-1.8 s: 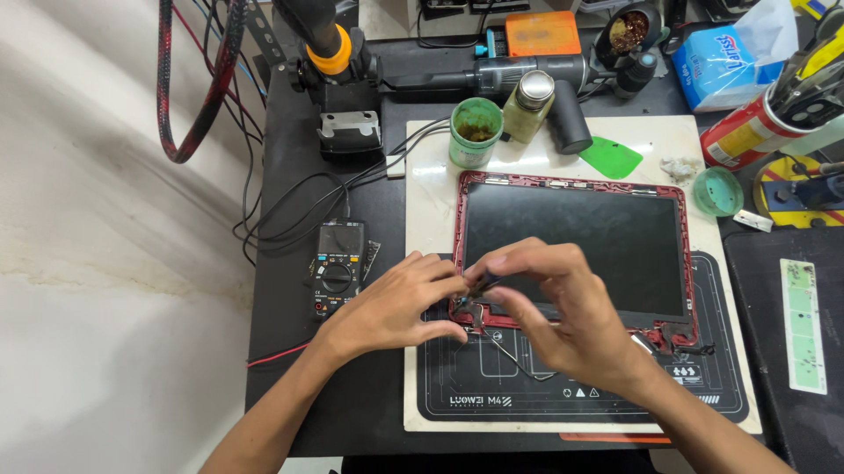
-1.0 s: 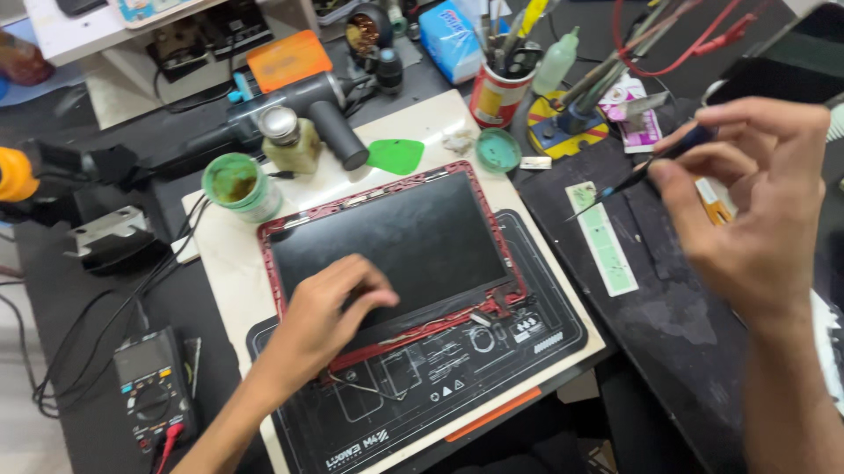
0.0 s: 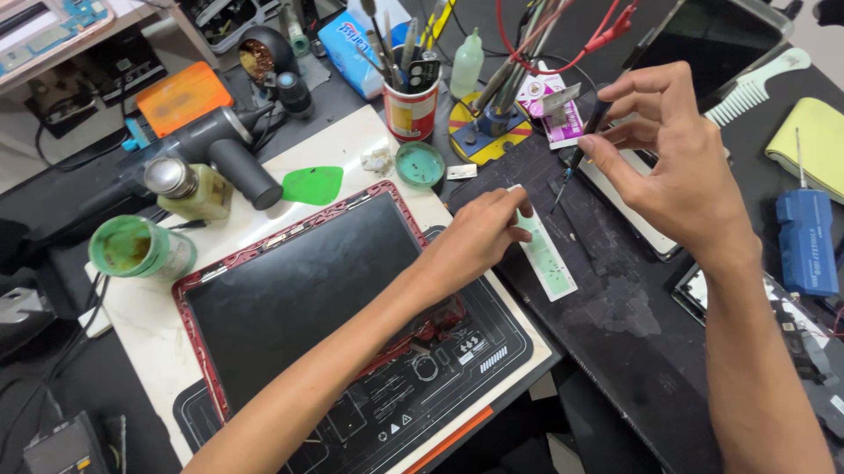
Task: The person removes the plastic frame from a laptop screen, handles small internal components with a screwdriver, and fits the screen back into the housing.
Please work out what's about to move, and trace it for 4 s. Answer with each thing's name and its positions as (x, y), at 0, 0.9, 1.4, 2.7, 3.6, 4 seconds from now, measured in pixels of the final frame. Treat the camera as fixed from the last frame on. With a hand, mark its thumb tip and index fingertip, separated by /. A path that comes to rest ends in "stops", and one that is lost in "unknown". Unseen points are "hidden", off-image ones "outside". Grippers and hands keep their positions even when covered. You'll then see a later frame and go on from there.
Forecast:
blue-handled precision screwdriver: (578, 153) (491, 269) (492, 267) (461, 272) (428, 291) (445, 276)
laptop screen in red housing: (309, 298) (309, 298) (302, 298) (288, 300) stops
left hand: (516, 232)/(524, 211) (412, 333)/(401, 298) (412, 324)/(411, 280) (425, 272)/(424, 236) (418, 308)/(427, 275) (437, 289)/(456, 256)
right hand: (584, 144)/(624, 92) (509, 270)/(551, 228) (510, 269)/(556, 234) (477, 277)/(508, 243) (437, 303)/(441, 276) (448, 289)/(478, 250)

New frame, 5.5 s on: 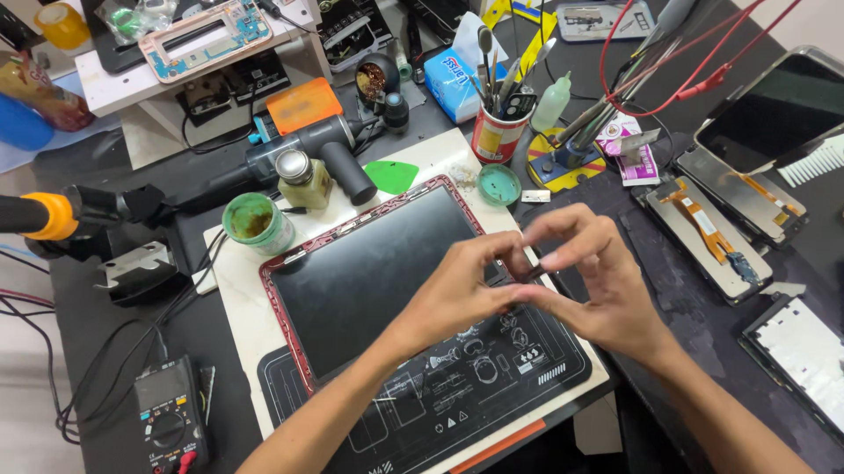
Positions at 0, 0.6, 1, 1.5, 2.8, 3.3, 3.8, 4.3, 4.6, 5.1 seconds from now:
blue-handled precision screwdriver: (533, 273) (522, 263) (519, 260) (430, 191) (455, 217) (366, 339) (293, 358) (281, 359) stops
left hand: (530, 292)/(525, 273) (525, 283)/(529, 243) (517, 277)/(519, 253) (444, 200)/(449, 186) (468, 249)/(485, 219) (366, 383)/(362, 356) (299, 385)/(298, 356) (288, 382)/(289, 356) (282, 380)/(289, 352) (276, 383)/(284, 357)
right hand: (531, 291)/(557, 257) (531, 283)/(547, 251) (533, 269)/(547, 229) (548, 232)/(534, 220) (589, 239)/(584, 219) (389, 354)/(391, 300) (313, 365)/(302, 322) (298, 369)/(286, 328) (287, 371)/(275, 334) (271, 385)/(269, 343)

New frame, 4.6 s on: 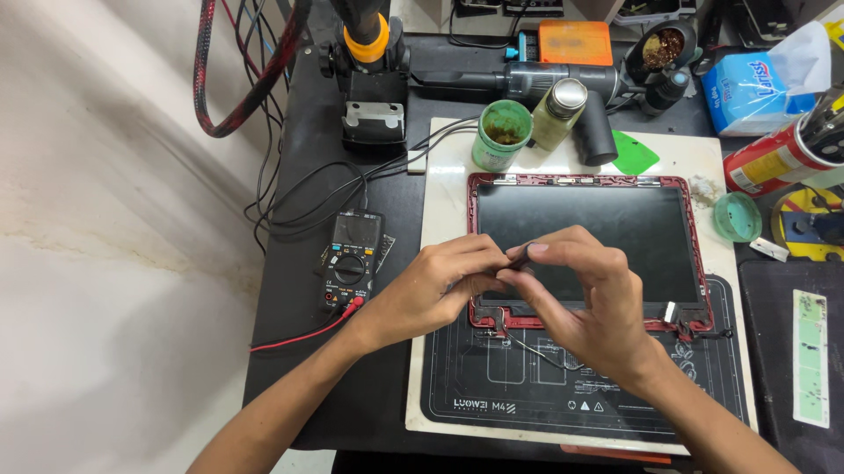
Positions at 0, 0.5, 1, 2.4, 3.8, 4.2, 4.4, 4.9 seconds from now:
blue-handled precision screwdriver: (512, 267) (508, 265) (502, 297) (487, 282) (677, 269) (736, 266) (769, 252) (832, 289)
left hand: (495, 284)/(517, 265) (481, 283)/(506, 266) (477, 299)/(514, 281) (482, 298)/(492, 277) (696, 289)/(694, 276) (756, 290)/(756, 276) (785, 285)/(797, 273) (831, 314)/outside
right hand: (512, 280)/(546, 244) (496, 284)/(539, 249) (513, 304)/(522, 287) (499, 295)/(506, 264) outside outside outside outside

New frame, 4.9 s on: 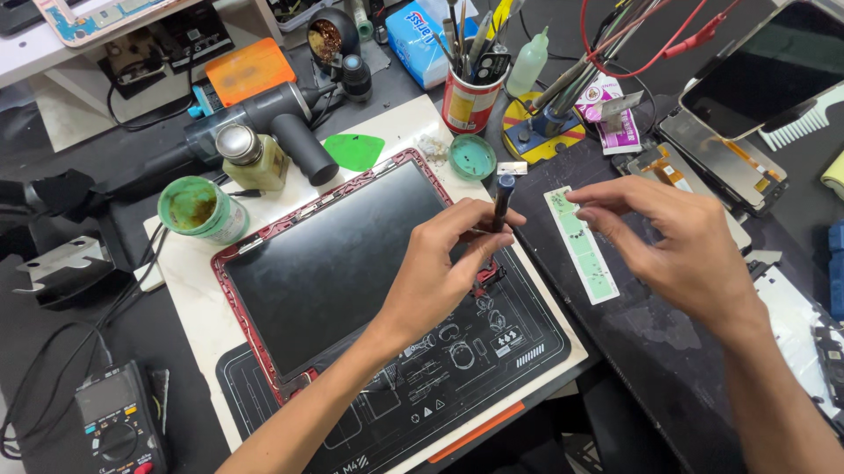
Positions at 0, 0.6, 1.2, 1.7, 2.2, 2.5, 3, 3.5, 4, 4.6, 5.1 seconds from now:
blue-handled precision screwdriver: (498, 217) (501, 221) (538, 236) (532, 240) (517, 237) (513, 237) (523, 226) (516, 228) (424, 167) (426, 174) (431, 178)
left hand: (508, 238)/(517, 219) (504, 240)/(518, 219) (502, 261)/(545, 231) (532, 252)/(518, 237) (527, 251)/(530, 224) (530, 264)/(528, 222) (519, 252)/(521, 214) (519, 247)/(519, 223) (444, 176)/(451, 161) (439, 179)/(445, 165) (444, 185)/(450, 166)
right hand: (586, 220)/(578, 196) (587, 228)/(579, 202) (549, 240)/(588, 206) (556, 244)/(579, 223) (533, 254)/(560, 219) (535, 239)/(555, 206) (535, 242)/(558, 206) (539, 234)/(554, 192) (531, 221)/(517, 196) (570, 229)/(575, 221) (582, 229)/(579, 213)

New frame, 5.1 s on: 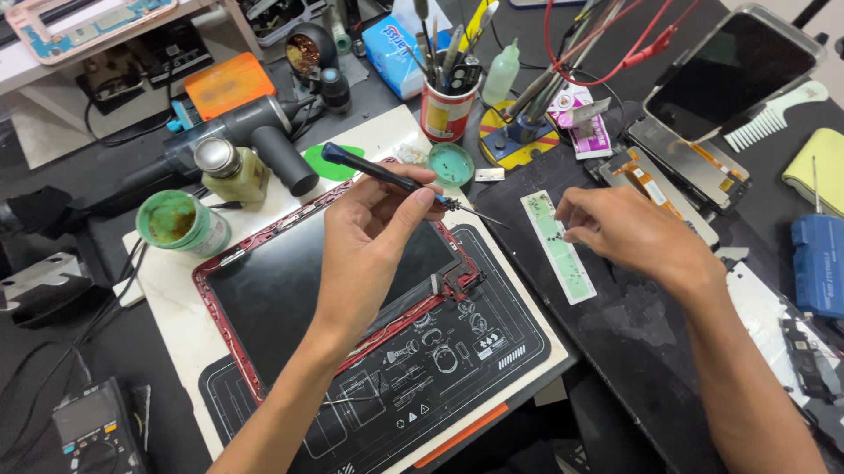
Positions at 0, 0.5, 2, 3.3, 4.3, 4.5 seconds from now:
blue-handled precision screwdriver: (414, 188) (404, 187) (392, 177) (267, 407) stops
small black laptop hinge: (460, 284) (463, 287) (509, 224) stops
left hand: (427, 195)/(433, 177) (418, 193)/(425, 176) (406, 186)/(413, 166) (271, 429)/(277, 398) stops
right hand: (564, 235)/(561, 219) (483, 294)/(474, 276) (512, 223)/(509, 209) (291, 414)/(274, 376) (287, 411)/(272, 381) (285, 410)/(270, 384)

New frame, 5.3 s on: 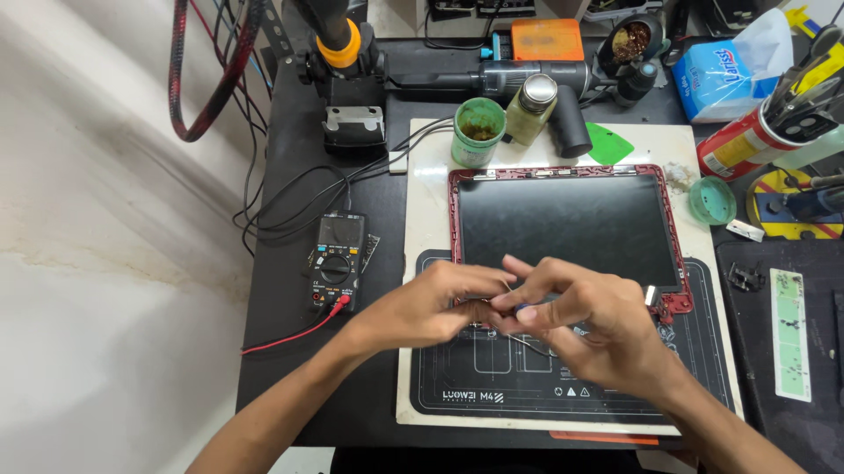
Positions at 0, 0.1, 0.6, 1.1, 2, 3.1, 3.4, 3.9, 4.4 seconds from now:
blue-handled precision screwdriver: (504, 313) (501, 315) (496, 300) (493, 301) (493, 286) (603, 243) (684, 263) (669, 263) (735, 262)
left hand: (491, 320)/(520, 310) (499, 318)/(514, 302) (487, 315)/(499, 297) (496, 318)/(500, 301) (483, 305)/(497, 297) (600, 257)/(615, 249) (678, 270)/(694, 265) (680, 280)/(688, 272) (660, 312)/(669, 295)
right hand: (512, 329)/(527, 311) (516, 322)/(520, 307) (509, 320)/(522, 295) (511, 328)/(521, 299) (512, 323)/(521, 270) (748, 324)/(746, 315) (837, 315)/(838, 305) (780, 329)/(781, 301) (724, 337)/(732, 327)

